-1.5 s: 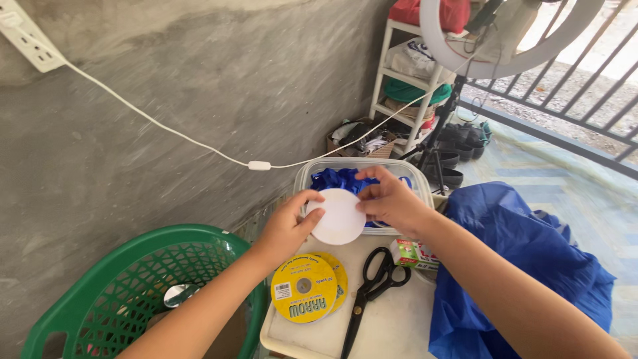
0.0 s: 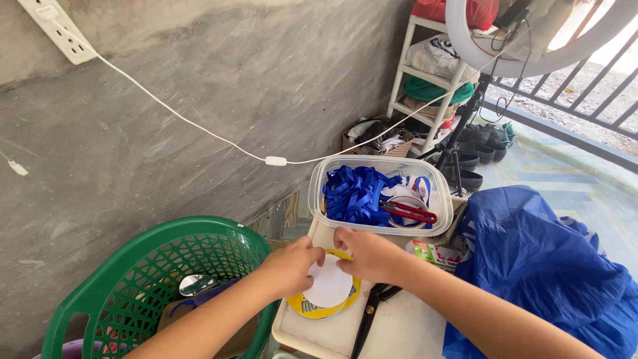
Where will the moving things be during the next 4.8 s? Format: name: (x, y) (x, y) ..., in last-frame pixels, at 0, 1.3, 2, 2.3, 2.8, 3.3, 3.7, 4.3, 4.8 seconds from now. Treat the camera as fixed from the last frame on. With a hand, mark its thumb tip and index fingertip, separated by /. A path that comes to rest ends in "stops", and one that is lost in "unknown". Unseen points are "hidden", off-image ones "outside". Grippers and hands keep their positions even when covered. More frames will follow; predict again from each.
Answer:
red thread snips: (409, 211) (436, 159) (442, 169) (455, 173) (435, 187) (456, 173) (474, 173) (466, 176) (494, 184)
white tape roll: (406, 211) (397, 194) (394, 188) (393, 185) (387, 178) (401, 173) (411, 207) (399, 213) (384, 220)
left hand: (308, 283)/(319, 264) (417, 225)/(409, 210) (412, 195)/(396, 195) (395, 175)/(401, 181) (371, 174)/(383, 172) (364, 166)/(397, 184) (401, 187)/(411, 193) (412, 208)/(409, 195) (410, 198)/(408, 206)
right hand: (341, 267)/(342, 247) (431, 174)/(433, 170) (430, 186)/(439, 175) (435, 178)/(436, 184) (408, 200)/(411, 184) (430, 183)/(430, 166) (447, 188)/(441, 167) (436, 188)/(439, 190) (483, 168)/(476, 172)

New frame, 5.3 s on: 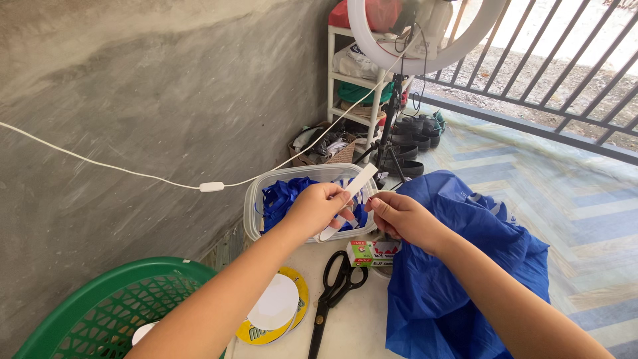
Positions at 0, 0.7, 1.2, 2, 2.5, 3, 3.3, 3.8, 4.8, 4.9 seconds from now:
white paper circle: (273, 302) (273, 302) (273, 302) (273, 302) (273, 302) (273, 302) (273, 302) (271, 298) (242, 262) (243, 255)
red thread snips: (373, 202) (374, 200) (378, 199) (414, 197) (374, 206) (315, 201) stops
white tape roll: (335, 221) (338, 223) (338, 224) (352, 215) (339, 219) stops
small white tape piece: hidden hidden (372, 192) (407, 190) (375, 174) (310, 167) (292, 161) (277, 190) (267, 240) (257, 242)
left hand: (349, 194)/(350, 205) (358, 200)/(359, 207) (359, 204)/(360, 208) (345, 221)/(354, 204) (381, 180)/(377, 182) (279, 160)/(310, 164) (267, 169)/(291, 162) (273, 282)/(261, 254) (232, 262)/(236, 242) (232, 255)/(239, 237)
right hand: (375, 201)/(365, 212) (375, 197)/(366, 209) (375, 196)/(370, 209) (407, 194)/(409, 213) (374, 204)/(381, 221) (340, 157)/(338, 158) (301, 162)/(303, 165) (289, 185)/(291, 186) (276, 240)/(276, 242) (269, 238)/(268, 241)

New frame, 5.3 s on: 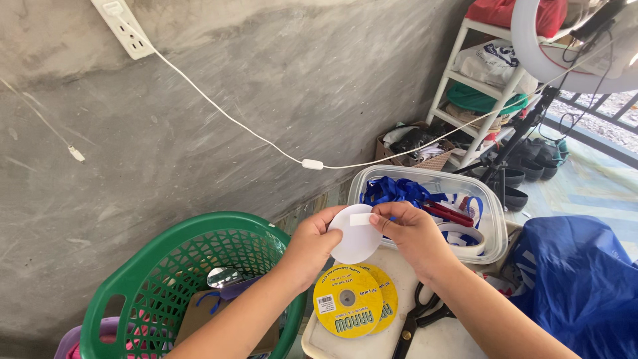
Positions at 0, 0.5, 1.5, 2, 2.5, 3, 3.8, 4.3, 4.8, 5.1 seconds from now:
white paper circle: (355, 234) (358, 231) (365, 222) (371, 223) (375, 235) (390, 249) (445, 232) stops
left hand: (341, 237)/(358, 213) (347, 236)/(362, 210) (356, 225)/(372, 201) (358, 222)/(368, 194) (365, 217)/(359, 201) (371, 228)/(376, 228) (441, 218)/(447, 216) (439, 226)/(449, 219) stops
right hand: (374, 219)/(370, 218) (371, 214)/(368, 211) (375, 203)/(378, 205) (378, 199)/(398, 180) (376, 210)/(376, 207) (387, 224)/(384, 222) (462, 212)/(457, 210) (450, 216)/(453, 210) (460, 206)/(460, 199) (451, 214)/(450, 208)

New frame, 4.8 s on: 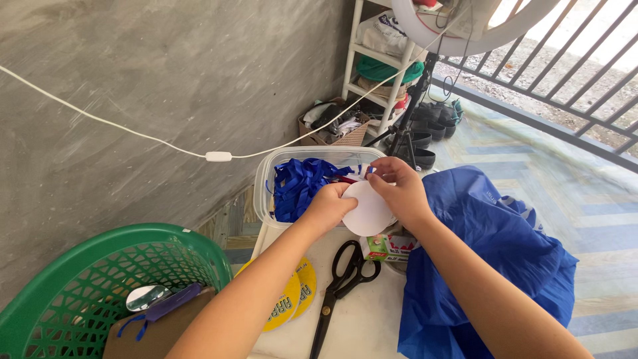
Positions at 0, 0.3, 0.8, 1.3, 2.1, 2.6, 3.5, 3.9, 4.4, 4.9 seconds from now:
white paper circle: (366, 207) (364, 205) (365, 205) (365, 204) (364, 206) (361, 208) (338, 179) (319, 223) (284, 285) (281, 300)
left hand: (356, 203)/(364, 193) (357, 201)/(365, 194) (358, 199)/(367, 191) (358, 199)/(366, 190) (357, 200)/(365, 191) (356, 203)/(365, 192) (333, 178)/(331, 172) (308, 222)/(307, 216) (265, 288)/(267, 277) (305, 235)/(301, 231)
right hand: (370, 180)/(371, 173) (363, 189)/(363, 183) (362, 189)/(361, 183) (362, 188)/(362, 183) (362, 191)/(359, 184) (362, 190)/(364, 187) (385, 189)/(383, 187) (359, 172)/(361, 168) (309, 197)/(316, 194) (364, 199)/(360, 178)

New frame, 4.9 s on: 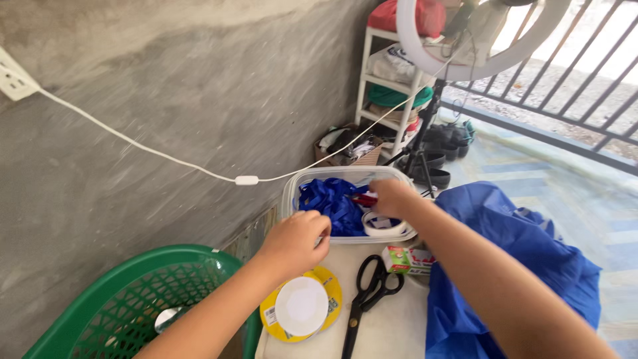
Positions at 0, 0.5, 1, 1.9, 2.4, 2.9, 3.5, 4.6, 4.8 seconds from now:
red thread snips: (366, 199) (375, 191) (423, 197) (465, 177) (518, 207) (501, 214) (497, 204) (524, 195) (553, 188)
white tape roll: (384, 224) (385, 218) (385, 219) (438, 198) (486, 223) (480, 225) (471, 215) (464, 233) (455, 236)
left hand: (325, 241)/(321, 238) (385, 231)/(378, 225) (382, 231)/(379, 231) (448, 180)/(443, 184) (483, 238)/(486, 218) (481, 242)/(482, 224) (475, 235)/(474, 213) (479, 225)/(476, 218) (474, 226)/(470, 231)
right hand: (377, 210)/(373, 191) (385, 198)/(383, 192) (423, 204)/(420, 207) (442, 196)/(445, 178) (497, 224)/(493, 213) (488, 230)/(490, 230) (483, 219)/(485, 216) (501, 215)/(508, 203) (522, 203)/(524, 193)

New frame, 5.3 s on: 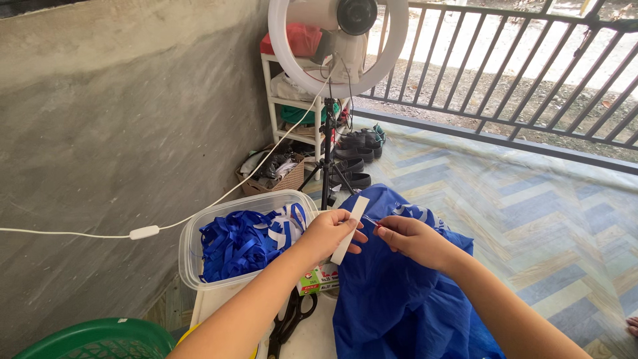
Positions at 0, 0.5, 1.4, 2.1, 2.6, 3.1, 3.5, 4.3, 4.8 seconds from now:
white paper circle: (222, 357) (222, 357) (222, 357) (222, 357) (222, 357) (216, 344) (211, 344) (196, 288) (202, 291)
red thread snips: (380, 226) (372, 229) (344, 229) (266, 243) stops
white tape roll: (344, 242) (343, 251) (295, 246) (282, 249) (282, 249) (282, 249) (282, 249) hidden hidden
small white tape piece: hidden hidden (330, 219) (274, 194) (226, 209) (226, 259) (219, 288) (204, 264) (196, 265)
left hand: (356, 219)/(362, 227) (364, 225)/(368, 233) (296, 254)/(300, 230) (235, 187)/(267, 191) (167, 241)/(175, 234) (211, 344)/(202, 319) (205, 344)/(198, 316) (188, 280)/(197, 263) (199, 279)/(210, 256)
right hand: (379, 231)/(372, 233) (372, 232)/(365, 235) (343, 237)/(344, 226) (283, 218)/(285, 209) (236, 215)/(242, 213) (231, 265)/(233, 263) (227, 328)/(227, 288) (208, 266)/(210, 263) (203, 263)/(206, 263)

